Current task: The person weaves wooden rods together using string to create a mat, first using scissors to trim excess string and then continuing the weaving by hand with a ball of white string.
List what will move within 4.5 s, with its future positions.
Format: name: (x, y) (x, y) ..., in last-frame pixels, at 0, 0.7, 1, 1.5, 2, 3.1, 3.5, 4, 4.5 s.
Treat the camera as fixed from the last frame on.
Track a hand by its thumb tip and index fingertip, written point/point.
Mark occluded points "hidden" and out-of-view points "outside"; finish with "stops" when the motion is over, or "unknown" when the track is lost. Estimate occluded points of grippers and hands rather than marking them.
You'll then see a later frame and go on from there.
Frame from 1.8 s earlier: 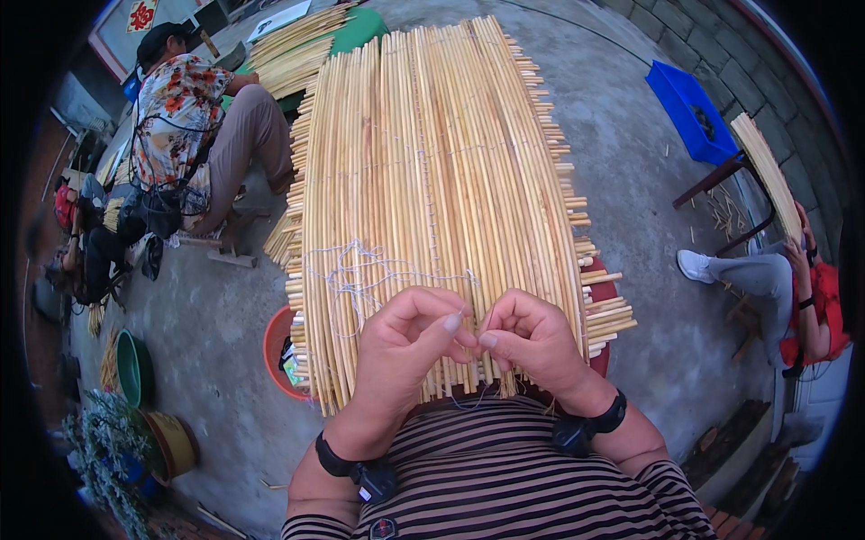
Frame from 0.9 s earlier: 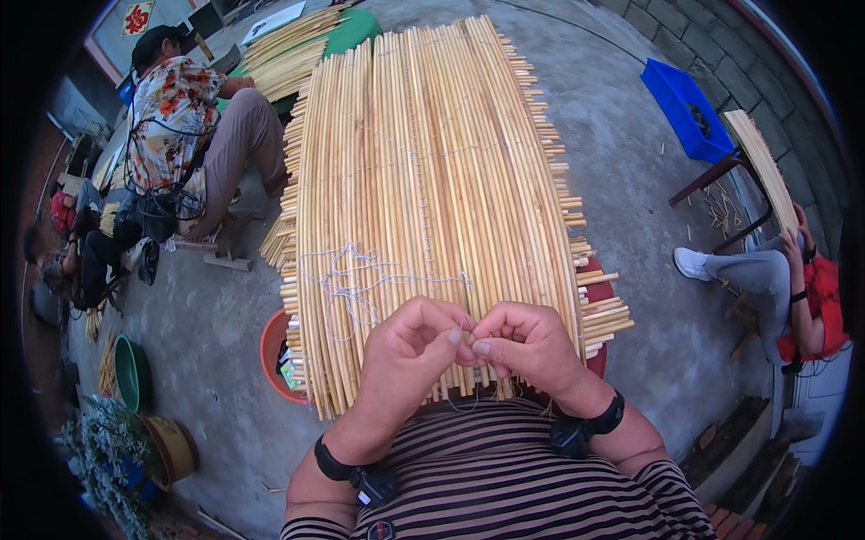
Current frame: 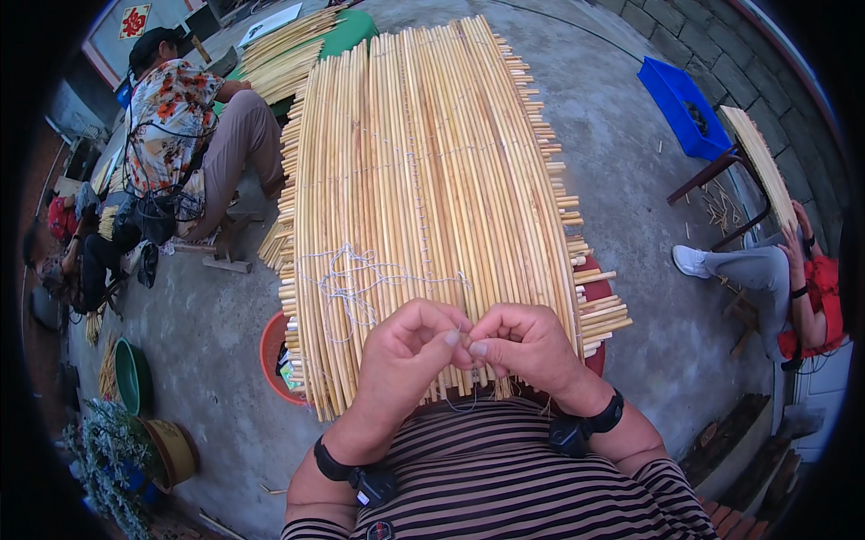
right hand: (474, 344)/(470, 345) (474, 345)/(471, 346) (475, 343)/(472, 344) (476, 347)/(473, 348) (484, 328)/(484, 318) (476, 336)/(470, 341) (475, 339)/(468, 343) unknown

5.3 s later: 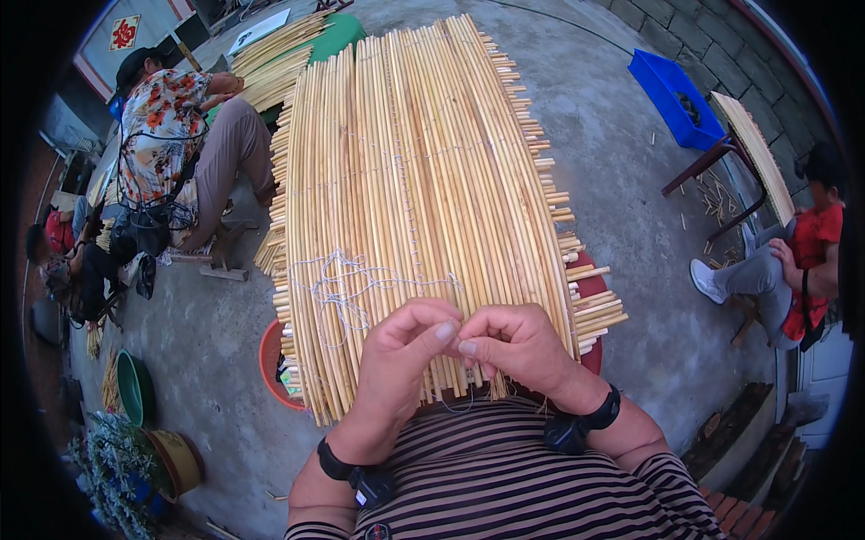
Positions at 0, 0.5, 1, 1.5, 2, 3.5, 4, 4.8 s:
white string: (458, 337) (474, 327) (482, 334) (469, 350) (466, 411) (520, 351) (520, 353) (502, 362)
left hand: (450, 326)/(451, 326) (466, 330)/(473, 333) (478, 341)/(478, 345) (464, 336)/(469, 336) (418, 345)/(420, 355) (440, 305)/(434, 305) (441, 304)/(435, 301) (393, 318)/(391, 334)
right hand: (463, 343)/(459, 349) (477, 317)/(476, 308) (498, 296)/(505, 295) (479, 355)/(481, 362) (526, 440)/(525, 435) (612, 398)/(611, 401) (603, 395)/(604, 398) (618, 398)/(618, 401)

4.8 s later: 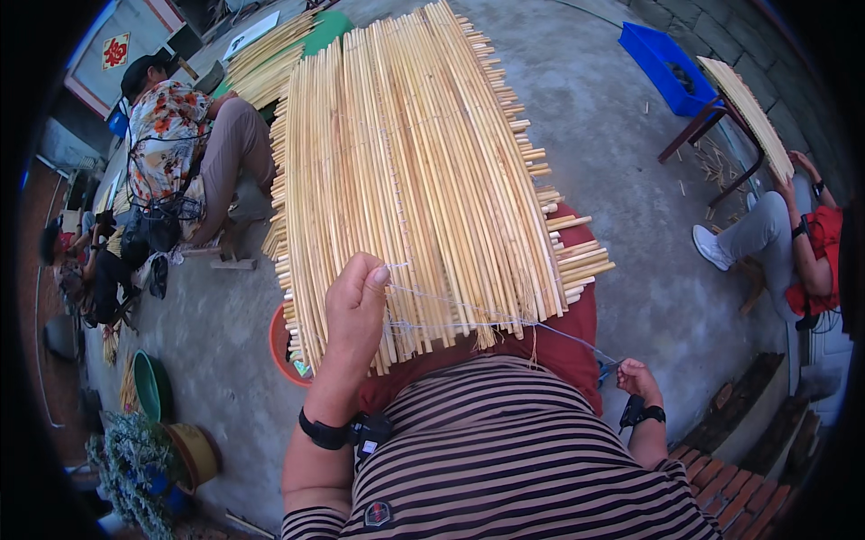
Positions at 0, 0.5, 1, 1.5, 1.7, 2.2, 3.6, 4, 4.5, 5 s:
white string: (500, 321) (458, 404) (482, 336) (428, 324) (419, 302) (424, 280) (438, 296) stops
left hand: (383, 268)/(382, 285) (182, 428)/(209, 412) (365, 291)/(378, 302) (407, 296)/(410, 307) (396, 284)/(401, 290) (423, 290)/(418, 282) (396, 281)/(432, 292) (426, 293)/(434, 298) (429, 298)/(438, 302) (433, 302)/(448, 308)
right hand: (625, 364)/(625, 367) (683, 336)/(678, 341) (645, 325)/(645, 318) (432, 326)/(421, 320) (439, 312)/(442, 320) (425, 254)/(427, 271) (446, 293)/(452, 296) (445, 298)/(451, 303) (448, 290)/(450, 293) (447, 292)/(449, 295)

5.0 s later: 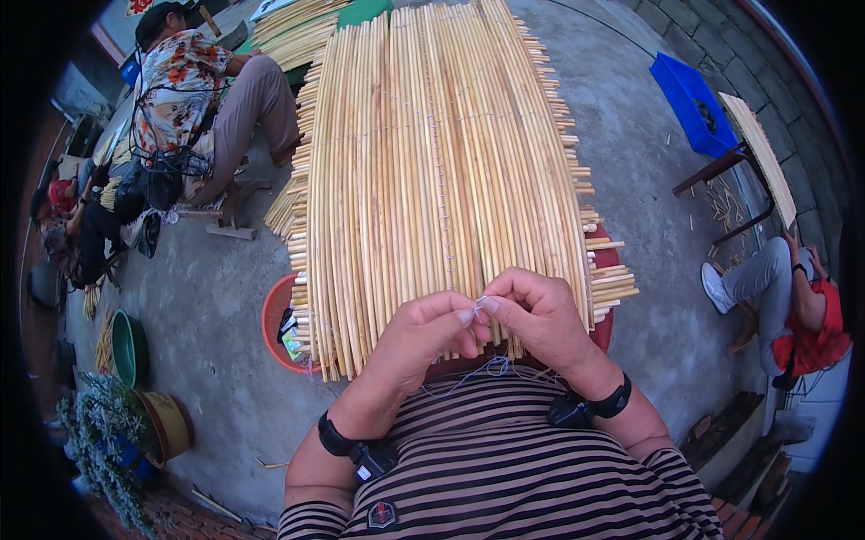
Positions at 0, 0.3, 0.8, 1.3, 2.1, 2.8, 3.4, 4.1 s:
white string: (480, 310) (481, 313) (486, 324) (522, 387) (539, 342) (495, 349) (527, 353) (532, 350)
left hand: (470, 310)/(483, 319) (471, 312)/(484, 323) (462, 330)/(465, 339) (285, 406)/(289, 407) (161, 339)/(157, 333) (207, 338)/(209, 338) stops
right hand: (487, 303)/(486, 305) (489, 305)/(488, 308) (488, 333)/(484, 334) (609, 377)/(603, 379) (625, 336)/(623, 338) (617, 374)/(617, 382) (602, 352)/(603, 346) (628, 339)/(628, 332)

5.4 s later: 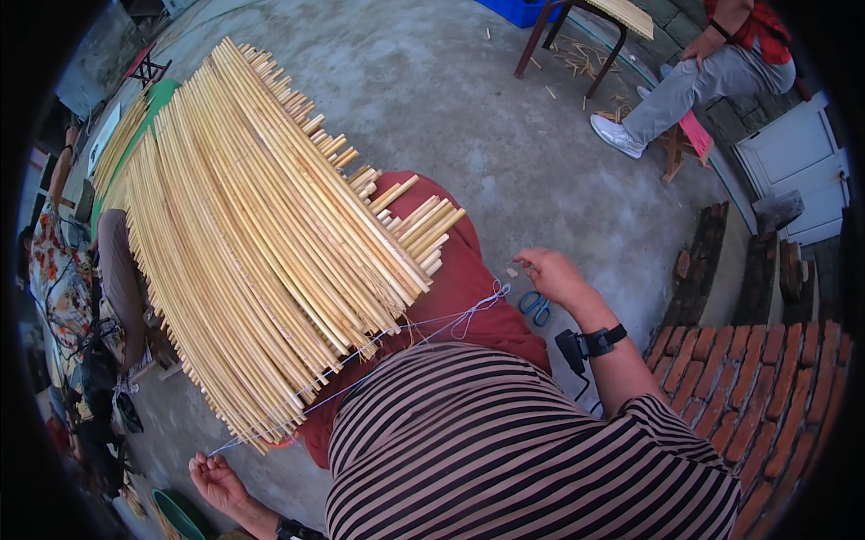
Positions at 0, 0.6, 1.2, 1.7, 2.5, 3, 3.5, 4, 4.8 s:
white string: (412, 332) (407, 331) (405, 330) (398, 328) (394, 367) (396, 368) (395, 371) (363, 392) (388, 376)
left hand: (194, 465)/(196, 461) (194, 460)/(196, 456) (185, 479)/(186, 475) (186, 474)/(188, 470) (200, 503)/(199, 499) (222, 514)/(220, 512) (229, 508)/(228, 506) (229, 503)/(228, 501) (233, 499)/(231, 497)
right hand: (529, 262)/(524, 255) (499, 304)/(500, 295) (502, 288)/(501, 284) (486, 291)/(491, 283) (523, 292)/(520, 288) (517, 292)/(507, 280) (514, 281)/(512, 277) (475, 322)/(475, 319) (546, 250)/(549, 247)

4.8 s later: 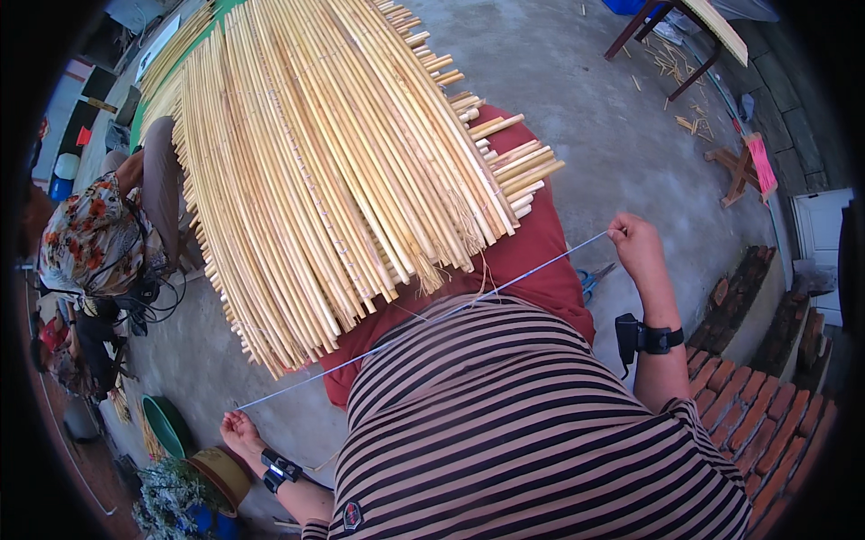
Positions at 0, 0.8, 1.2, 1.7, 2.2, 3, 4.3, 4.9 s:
white string: (426, 321) (369, 354) (376, 355) (390, 341) (399, 315) (495, 291) (489, 284) (501, 269)
left hand: (223, 418)/(222, 416) (238, 410)/(239, 408) (244, 414)/(245, 411) (228, 417)/(227, 412) (204, 399)/(203, 392) (477, 316)/(479, 329) (463, 275)/(469, 288) (483, 271)/(492, 281)
right hand: (616, 235)/(619, 233) (479, 308)/(458, 303) (437, 315)/(423, 316) (524, 272)/(516, 272) (565, 256)/(561, 255) (542, 270)/(541, 266) (531, 280)/(536, 273) (522, 274)/(526, 266)

